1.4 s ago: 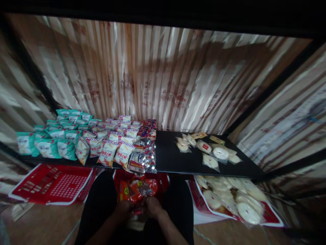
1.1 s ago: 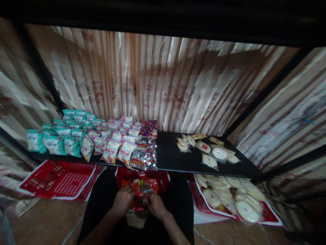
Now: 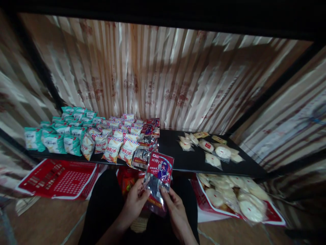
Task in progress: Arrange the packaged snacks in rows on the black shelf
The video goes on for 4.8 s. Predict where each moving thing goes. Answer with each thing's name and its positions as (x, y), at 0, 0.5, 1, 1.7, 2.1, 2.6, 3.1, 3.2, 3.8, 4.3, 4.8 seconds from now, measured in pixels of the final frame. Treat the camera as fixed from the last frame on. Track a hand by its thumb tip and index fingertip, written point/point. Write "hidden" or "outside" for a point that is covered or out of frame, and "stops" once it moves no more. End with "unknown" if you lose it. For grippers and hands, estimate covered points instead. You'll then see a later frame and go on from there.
red and purple foil snack packet: (158, 181) (159, 173) (148, 159) (145, 145) (145, 141) (142, 142) (141, 142) (141, 142) (142, 144) (143, 143) (143, 141)
left hand: (152, 190)/(151, 182) (147, 186)/(145, 171) (145, 184)/(143, 164) (142, 167)/(142, 154) (141, 162)/(141, 151) (140, 163)/(142, 151) (139, 163)/(143, 152) (140, 163)/(143, 152) (140, 165)/(143, 155) (141, 162)/(144, 154) (140, 160)/(144, 151)
right hand: (162, 189)/(157, 187) (160, 172)/(158, 178) (148, 156)/(148, 158) (148, 144)/(147, 146) (148, 140)/(148, 139) (145, 141)/(146, 135) (146, 140)/(146, 132) (146, 140)/(145, 133) (159, 160)/(156, 156) (154, 150)/(152, 143) (152, 139)/(149, 135)

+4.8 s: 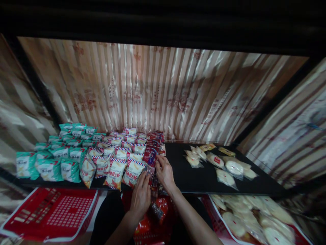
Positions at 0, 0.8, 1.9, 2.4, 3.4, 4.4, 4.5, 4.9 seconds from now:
red and purple foil snack packet: (149, 163) (148, 158) (148, 161) (148, 158) (149, 154) stops
left hand: (146, 186)/(150, 175) (147, 185)/(150, 172) (149, 190)/(153, 178) (151, 187)/(152, 172) (151, 182)/(154, 167) (152, 181)/(154, 167) (151, 181)/(154, 167) (151, 179)/(155, 164)
right hand: (158, 162)/(154, 156) (154, 153)/(152, 148) (156, 158)/(154, 152) (156, 152)/(152, 143) (158, 144)/(156, 141) (157, 143)/(155, 137) (157, 142)/(155, 137) (156, 138)/(154, 134)

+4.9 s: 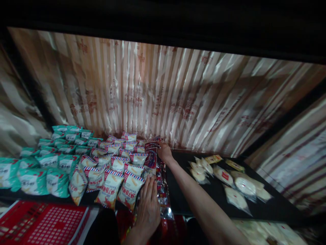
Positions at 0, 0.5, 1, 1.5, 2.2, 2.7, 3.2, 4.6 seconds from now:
red and purple foil snack packet: (150, 164) (151, 166) (151, 166) (150, 173) (150, 171) stops
left hand: (151, 199)/(156, 181) (153, 198)/(158, 182) (154, 200)/(159, 184) (155, 202)/(159, 186) (156, 201)/(159, 186) stops
right hand: (158, 148)/(156, 143) (158, 146)/(156, 141) (161, 142)/(158, 142) (146, 159)/(141, 153) (146, 156)/(146, 154) stops

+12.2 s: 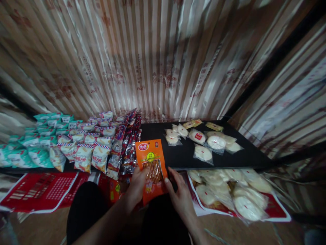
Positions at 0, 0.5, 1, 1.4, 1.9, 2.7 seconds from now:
orange spicy stick snack packet: (152, 170) (155, 151) (152, 133) (157, 132) (151, 127) (151, 126)
left hand: (153, 168)/(151, 164) (151, 152)/(148, 145) (152, 152)/(149, 141) (156, 154)/(155, 143) (154, 149)/(151, 138) (156, 147)/(152, 138)
right hand: (166, 179)/(168, 169) (161, 151)/(162, 147) (159, 135)/(159, 131) (164, 133)/(163, 130) (158, 128)/(157, 125) (157, 130)/(156, 127)

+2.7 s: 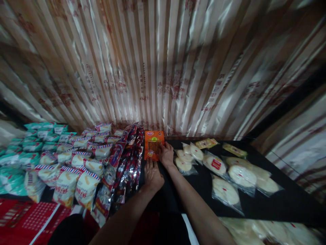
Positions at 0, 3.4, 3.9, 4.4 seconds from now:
orange spicy stick snack packet: hidden (123, 235) outside outside
right hand: (161, 149)/(159, 145) outside outside outside

